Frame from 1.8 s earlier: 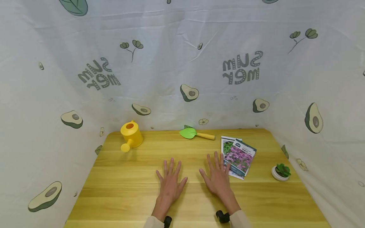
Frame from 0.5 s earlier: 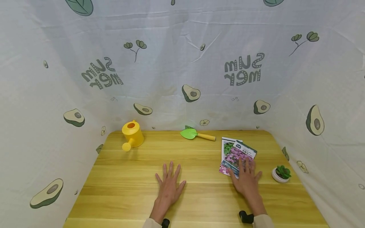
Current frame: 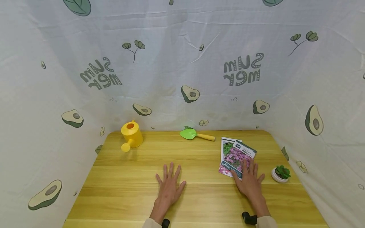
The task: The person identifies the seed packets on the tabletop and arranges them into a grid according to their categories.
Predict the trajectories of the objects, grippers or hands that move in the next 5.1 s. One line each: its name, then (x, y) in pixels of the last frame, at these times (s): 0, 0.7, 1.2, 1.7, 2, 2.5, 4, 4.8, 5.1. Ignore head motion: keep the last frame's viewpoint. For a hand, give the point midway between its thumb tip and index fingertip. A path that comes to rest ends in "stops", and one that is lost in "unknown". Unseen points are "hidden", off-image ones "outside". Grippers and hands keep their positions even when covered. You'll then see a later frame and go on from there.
pink flower seed packet: (238, 160) (238, 160) (238, 160) (238, 160) (237, 160) (238, 160) (232, 160) (223, 163) (222, 164)
left hand: (189, 176) (208, 174) (228, 178) (240, 181) (241, 181) (241, 183) (238, 184) (232, 191) (231, 187)

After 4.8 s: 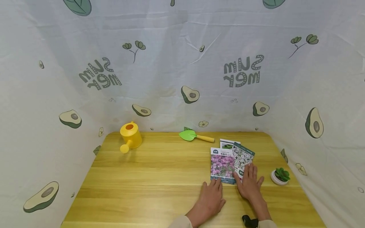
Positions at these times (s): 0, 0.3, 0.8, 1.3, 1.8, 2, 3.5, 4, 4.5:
pink flower seed packet: (222, 165) (221, 166) (222, 167) (217, 170) (214, 170) (214, 171) (205, 174) (202, 175) (200, 176)
left hand: (232, 193) (231, 189) (228, 185) (222, 184) (220, 181) (219, 182) (215, 182) stops

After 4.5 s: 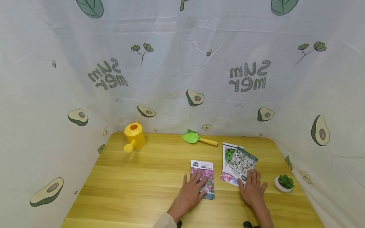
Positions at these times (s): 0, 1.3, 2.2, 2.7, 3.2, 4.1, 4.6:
pink flower seed packet: (202, 179) (196, 180) (188, 181) (183, 182) (180, 184) (176, 186) (175, 187)
left hand: (215, 185) (208, 187) (200, 187) (195, 189) (192, 190) (188, 193) (186, 195)

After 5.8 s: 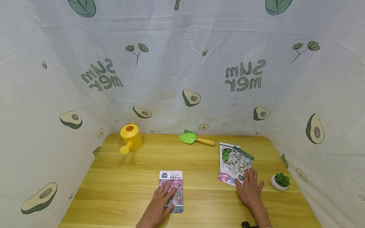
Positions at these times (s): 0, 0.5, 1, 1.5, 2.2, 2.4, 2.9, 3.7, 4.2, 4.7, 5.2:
white flower seed packet: (238, 164) (238, 164) (238, 164) (238, 164) (238, 164) (238, 164) (237, 165) (236, 167) (236, 169) (235, 173) (231, 177)
right hand: (249, 175) (249, 176) (249, 176) (249, 175) (249, 175) (248, 175) (245, 170) (243, 172) (243, 175) (241, 180) (238, 183)

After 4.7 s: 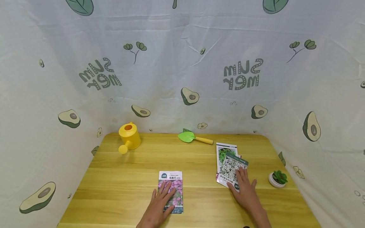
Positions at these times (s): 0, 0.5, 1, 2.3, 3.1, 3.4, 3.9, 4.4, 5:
white flower seed packet: (233, 171) (230, 175) (225, 178) (214, 182) (209, 185) (206, 187) (202, 190) (200, 192) (201, 195)
right hand: (239, 178) (236, 181) (232, 184) (221, 190) (215, 193) (213, 194) (209, 197) (208, 200) (208, 202)

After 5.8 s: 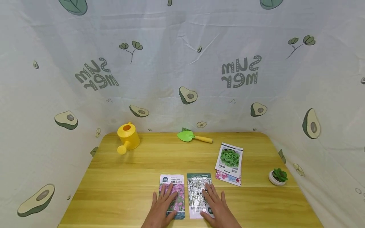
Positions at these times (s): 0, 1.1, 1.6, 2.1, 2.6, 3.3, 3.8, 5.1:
green vegetable seed packet: (229, 160) (229, 160) (229, 160) (230, 160) (229, 161) (225, 161) (222, 163) (214, 162)
left hand: (185, 204) (208, 188) (228, 177) (237, 179) (235, 180) (230, 181) (224, 180) (216, 177)
right hand: (208, 203) (237, 186) stops

